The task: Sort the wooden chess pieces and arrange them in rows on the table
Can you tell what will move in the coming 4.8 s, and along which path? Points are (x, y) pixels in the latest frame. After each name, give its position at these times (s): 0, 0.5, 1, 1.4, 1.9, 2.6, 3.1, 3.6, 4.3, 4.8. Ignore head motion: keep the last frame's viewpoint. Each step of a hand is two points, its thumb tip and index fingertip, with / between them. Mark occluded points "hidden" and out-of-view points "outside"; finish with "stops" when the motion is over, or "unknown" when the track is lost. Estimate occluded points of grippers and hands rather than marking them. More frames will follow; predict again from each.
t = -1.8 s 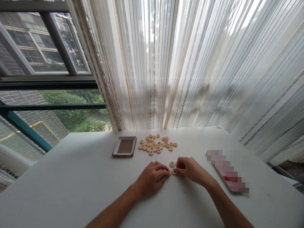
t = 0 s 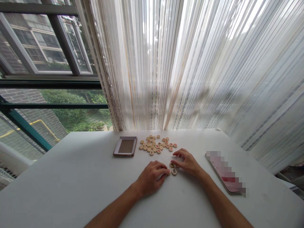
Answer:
round wooden chess piece with red character: hidden hidden hidden hidden hidden hidden hidden (162, 148) (159, 171) (158, 177)
left hand: (166, 175)/(171, 174) (166, 175)/(171, 174) (161, 167)/(165, 164) (158, 163)/(161, 162) (159, 162)/(160, 161) (160, 156)/(161, 150) (165, 146)/(166, 144) (163, 151)/(163, 147) (158, 173)/(161, 168) (160, 182)/(162, 177)
right hand: (173, 161)/(174, 156) (173, 161)/(174, 156) (179, 150)/(177, 153) (179, 149)/(177, 153) (179, 149)/(176, 153) (179, 149)/(177, 154) (180, 148)/(177, 153) (178, 150)/(174, 151) (162, 176)/(158, 171) (161, 183)/(158, 179)

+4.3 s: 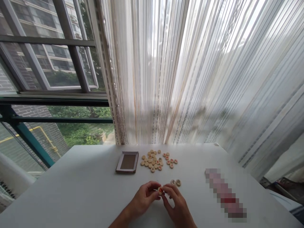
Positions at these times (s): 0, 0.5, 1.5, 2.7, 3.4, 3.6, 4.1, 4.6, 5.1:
round wooden chess piece with red character: (161, 190) (160, 197) (161, 200) (162, 198) (161, 203) (161, 204) (161, 198) (163, 198) (162, 201)
left hand: (160, 192)/(162, 187) (162, 203)/(163, 196) (162, 205)/(163, 198) (162, 206)/(163, 198) (163, 211)/(164, 204) (163, 212)/(164, 206) (163, 205)/(162, 197) stops
right hand: (164, 196)/(160, 190) (163, 203)/(160, 198) (164, 207)/(162, 196) (164, 203)/(162, 196) (163, 204)/(162, 202) (164, 202)/(163, 204) (168, 203)/(165, 198) (166, 203)/(164, 199) (166, 205)/(164, 199)

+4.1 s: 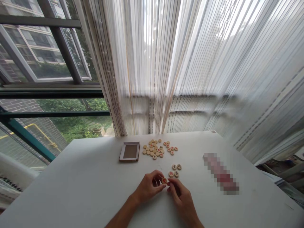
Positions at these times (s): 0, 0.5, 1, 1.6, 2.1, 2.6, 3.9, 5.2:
round wooden chess piece with red character: (163, 181) (165, 180) (165, 183) (167, 187) (166, 182) stops
right hand: (171, 183)/(167, 180) (169, 184)/(167, 180) (168, 186)/(166, 181) (166, 191)/(164, 186) (168, 186)/(167, 182) (169, 185)/(166, 181) (168, 186)/(168, 185) (167, 187)/(166, 182)

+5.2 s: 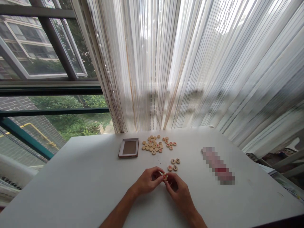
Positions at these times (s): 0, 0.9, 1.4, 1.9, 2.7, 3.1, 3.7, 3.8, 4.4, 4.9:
round wooden chess piece with red character: (165, 177) (166, 179) (159, 165) (160, 169) stops
round wooden chess piece with dark character: (160, 143) (160, 143) (160, 143) (160, 143) (160, 143) (159, 143) (167, 152) (167, 167) (166, 178) (166, 178)
left hand: (165, 177)/(166, 174) (165, 184)/(166, 177) (159, 168)/(159, 164) (161, 172)/(160, 168) (156, 165)/(157, 165) (155, 165)/(157, 165) (158, 165)/(159, 165) (163, 172)/(163, 170) (166, 179)/(167, 184) (166, 180)/(165, 174)
right hand: (166, 181)/(166, 176) (169, 177)/(168, 178) (170, 178)/(168, 177) (170, 177)/(169, 177) (165, 142)/(158, 141) (163, 144)/(158, 143) (168, 152)/(165, 148) (170, 170)/(167, 164) (168, 183)/(165, 175) (169, 181)/(165, 172)

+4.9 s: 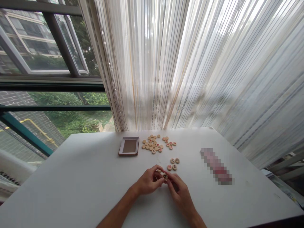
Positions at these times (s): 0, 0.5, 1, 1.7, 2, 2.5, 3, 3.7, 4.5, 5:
left hand: (165, 180)/(164, 173) (167, 182)/(166, 176) (167, 188)/(167, 182) (166, 184)/(164, 176) (167, 185)/(164, 176) (166, 181)/(165, 176) (167, 185)/(161, 181) (166, 181)/(166, 176) (167, 188)/(167, 181) (167, 183)/(166, 176)
right hand: (168, 180)/(165, 172) (169, 179)/(167, 174) (166, 180)/(168, 185) (170, 179)/(167, 178) (168, 180)/(166, 177) (168, 181)/(166, 177) (166, 187)/(164, 184) (168, 183)/(166, 175) (170, 179)/(168, 183) (168, 182)/(166, 176)

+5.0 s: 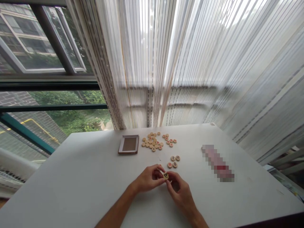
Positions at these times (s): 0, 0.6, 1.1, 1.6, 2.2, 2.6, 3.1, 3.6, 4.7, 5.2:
round wooden chess piece with dark character: (166, 176) (165, 178) (166, 176) (167, 175) (169, 179) hidden hidden hidden hidden (162, 184)
left hand: (167, 181)/(166, 174) (166, 181)/(165, 175) (167, 180)/(163, 178) (166, 178)/(166, 173) (160, 168)/(159, 166) stops
right hand: (168, 181)/(166, 174) (168, 182)/(165, 175) (166, 185)/(163, 181) (168, 180)/(165, 171) (170, 178)/(168, 178) (173, 173)/(169, 169) (172, 164)/(169, 162) (170, 178)/(167, 175) (168, 173)/(167, 176) (166, 176)/(164, 173)

